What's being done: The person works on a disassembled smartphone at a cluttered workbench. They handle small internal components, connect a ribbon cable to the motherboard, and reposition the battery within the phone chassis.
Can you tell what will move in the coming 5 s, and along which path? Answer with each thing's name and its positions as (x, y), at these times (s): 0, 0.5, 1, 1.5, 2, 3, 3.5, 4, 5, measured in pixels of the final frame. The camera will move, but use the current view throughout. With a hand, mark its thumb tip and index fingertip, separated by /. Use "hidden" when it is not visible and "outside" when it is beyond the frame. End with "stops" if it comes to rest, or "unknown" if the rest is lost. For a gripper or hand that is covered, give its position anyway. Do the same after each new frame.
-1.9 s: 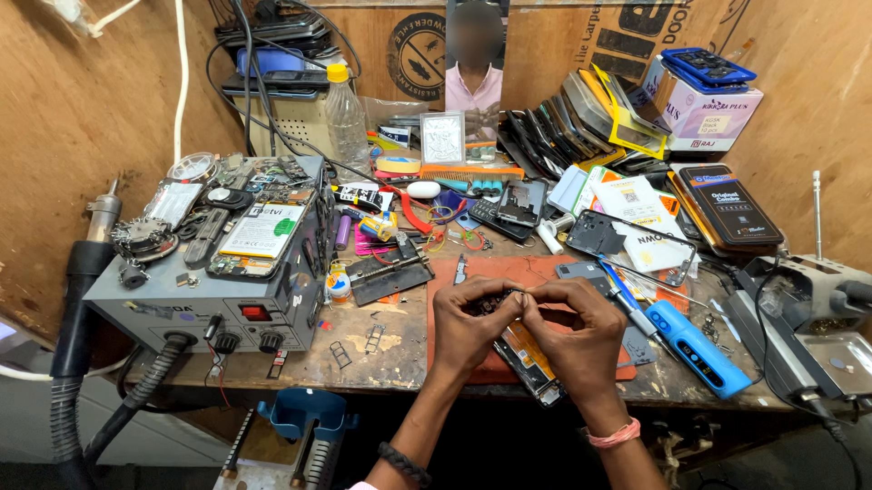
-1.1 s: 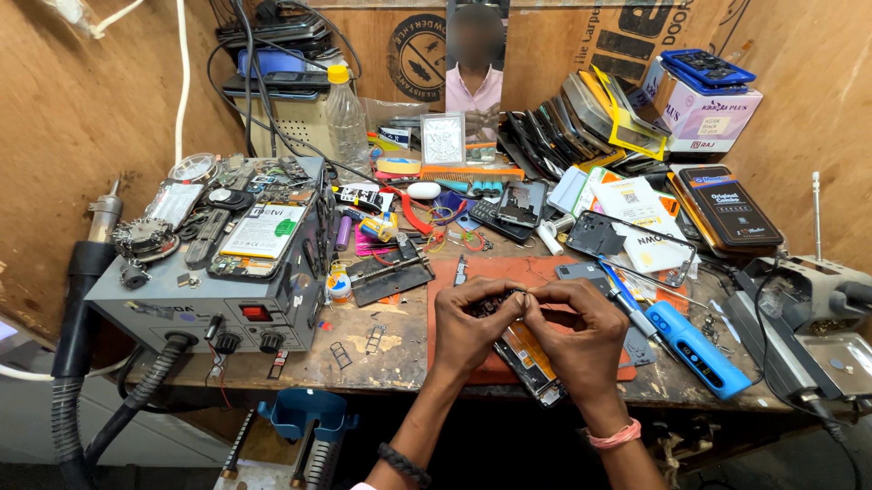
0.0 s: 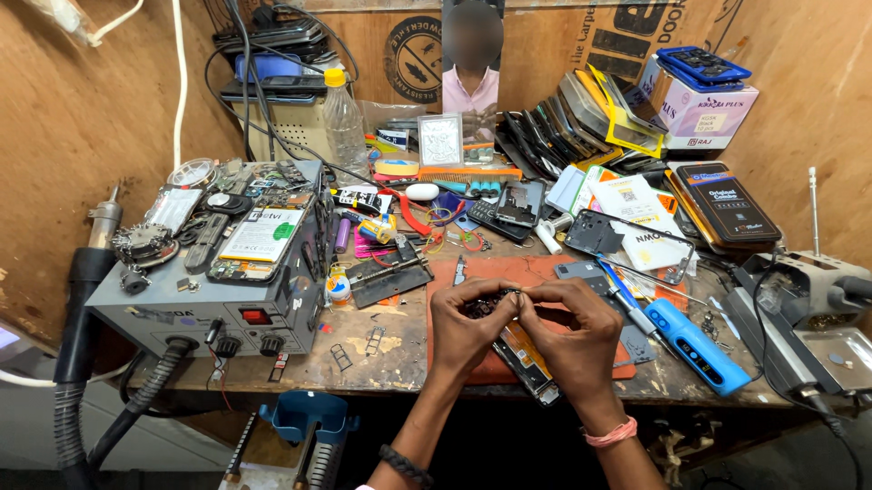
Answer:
left hand: (514, 296)/(514, 286) (511, 297)/(512, 292) (511, 295)/(512, 290) (518, 292)/(517, 280) (515, 291)/(511, 270) (515, 288)/(517, 271) (514, 298)/(523, 285) (521, 289)/(519, 281) (521, 287)/(508, 263)
right hand: (521, 300)/(528, 289) (520, 302)/(525, 292) (519, 304)/(524, 292) (527, 293)/(531, 283) (538, 285)/(539, 279) (542, 285)/(539, 276) (619, 232)/(609, 230) (543, 279)/(542, 269) (537, 283)/(535, 277)

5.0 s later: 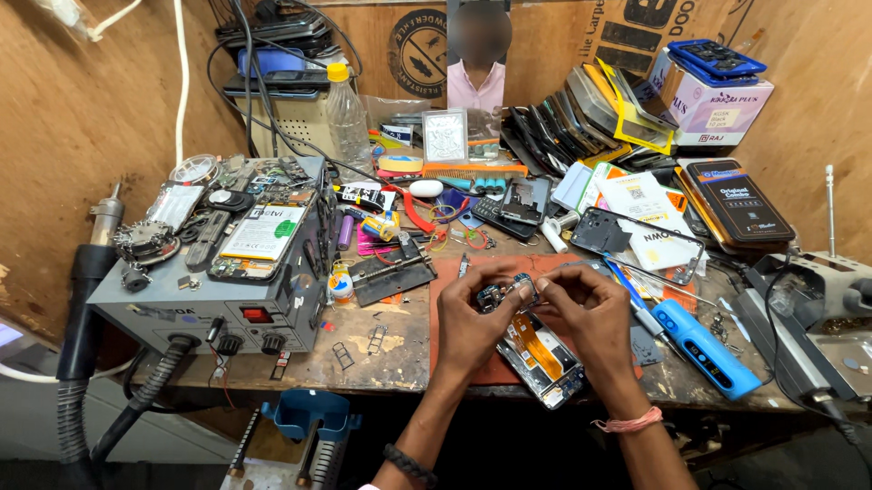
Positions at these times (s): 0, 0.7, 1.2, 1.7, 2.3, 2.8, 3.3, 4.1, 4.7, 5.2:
left hand: (528, 289)/(515, 263) (524, 287)/(519, 275) (520, 285)/(516, 279) (527, 292)/(520, 274) (528, 292)/(523, 275) stops

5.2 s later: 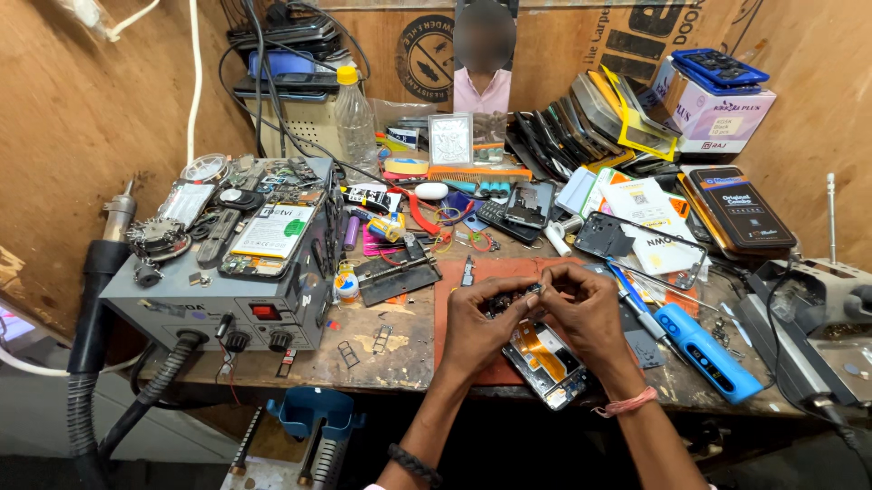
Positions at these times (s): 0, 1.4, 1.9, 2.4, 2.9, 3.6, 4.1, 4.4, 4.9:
left hand: (534, 299)/(532, 280) (534, 297)/(531, 278) (529, 291)/(524, 275) (522, 288)/(516, 267) (521, 290)/(516, 271) (520, 280)/(518, 268) (501, 295)/(503, 273) (496, 294)/(496, 273) (498, 293)/(489, 271)
right hand: (537, 287)/(537, 287) (541, 287)/(540, 283) (545, 284)/(538, 278) (554, 298)/(556, 298) (548, 330)/(554, 320) (531, 310)/(536, 288) (526, 303)/(532, 291) (527, 300)/(532, 291) (531, 300)/(527, 302)

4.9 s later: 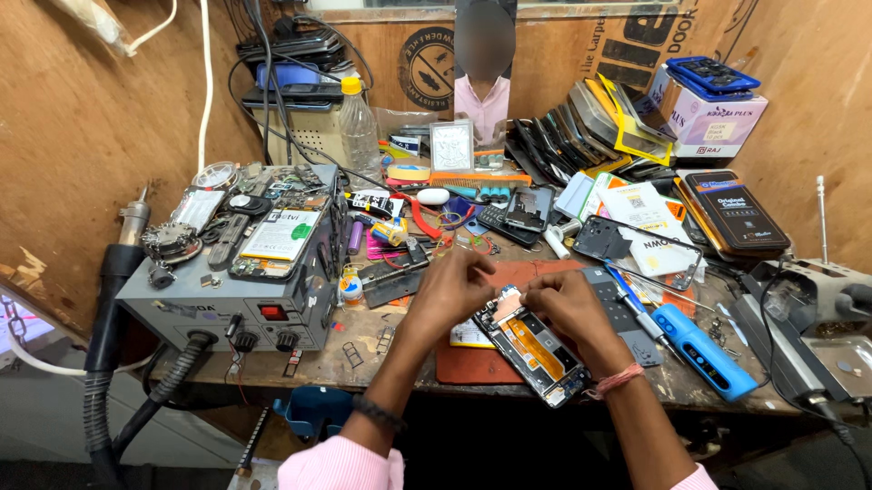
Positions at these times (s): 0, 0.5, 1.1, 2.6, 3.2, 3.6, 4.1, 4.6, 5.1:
opened smartphone chassis with orange ribbon cable: (530, 347) (529, 348) (531, 349) (532, 346) (524, 333) (527, 319) (536, 316) (532, 311) (528, 309)
left hand: (495, 292)/(486, 271) (515, 327)/(491, 294) (517, 320)/(490, 294) (519, 321)/(493, 300) (517, 306)/(482, 281) (512, 282)/(486, 248) (524, 268)/(520, 253) (513, 261)/(517, 248) (530, 271)/(527, 261)
right hand: (527, 299)/(523, 301) (523, 300)/(520, 291) (533, 300)/(528, 283) (527, 389)/(568, 304) (517, 373)/(575, 298) (512, 357)/(570, 293) (551, 281)/(543, 272) stops

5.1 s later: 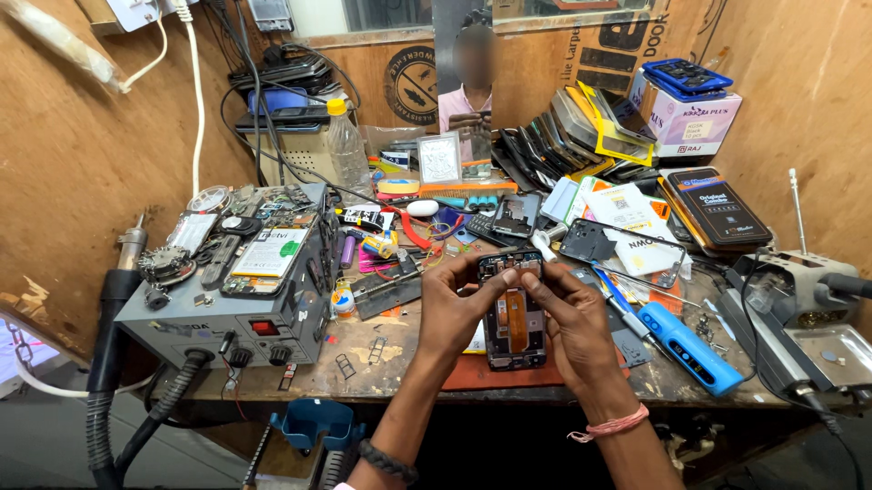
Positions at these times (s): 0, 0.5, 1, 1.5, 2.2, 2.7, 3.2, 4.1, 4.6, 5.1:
opened smartphone chassis with orange ribbon cable: (512, 310) (512, 314) (513, 317) (514, 320) (513, 315) (514, 328) (522, 333) (543, 327) (550, 314) (550, 311)
white phone battery with yellow edge: (473, 335) (473, 335) (473, 335) (473, 335) (473, 335) (473, 335) (473, 335) (468, 314) (556, 318) (556, 326)
left hand: (512, 273)/(509, 264) (511, 271)/(510, 257) (504, 274)/(503, 265) (501, 277)/(499, 262) (497, 272)/(494, 261) (493, 289)/(493, 283) (514, 304)/(504, 270) (485, 333)/(430, 296) (568, 341)/(534, 302) (566, 350)/(538, 322)
right hand: (530, 283)/(525, 271) (533, 278)/(522, 269) (548, 280)/(528, 269) (550, 289)/(529, 284) (542, 305)/(540, 284) (532, 319)/(521, 322) (551, 310)/(528, 301) (604, 298)/(559, 282) stops

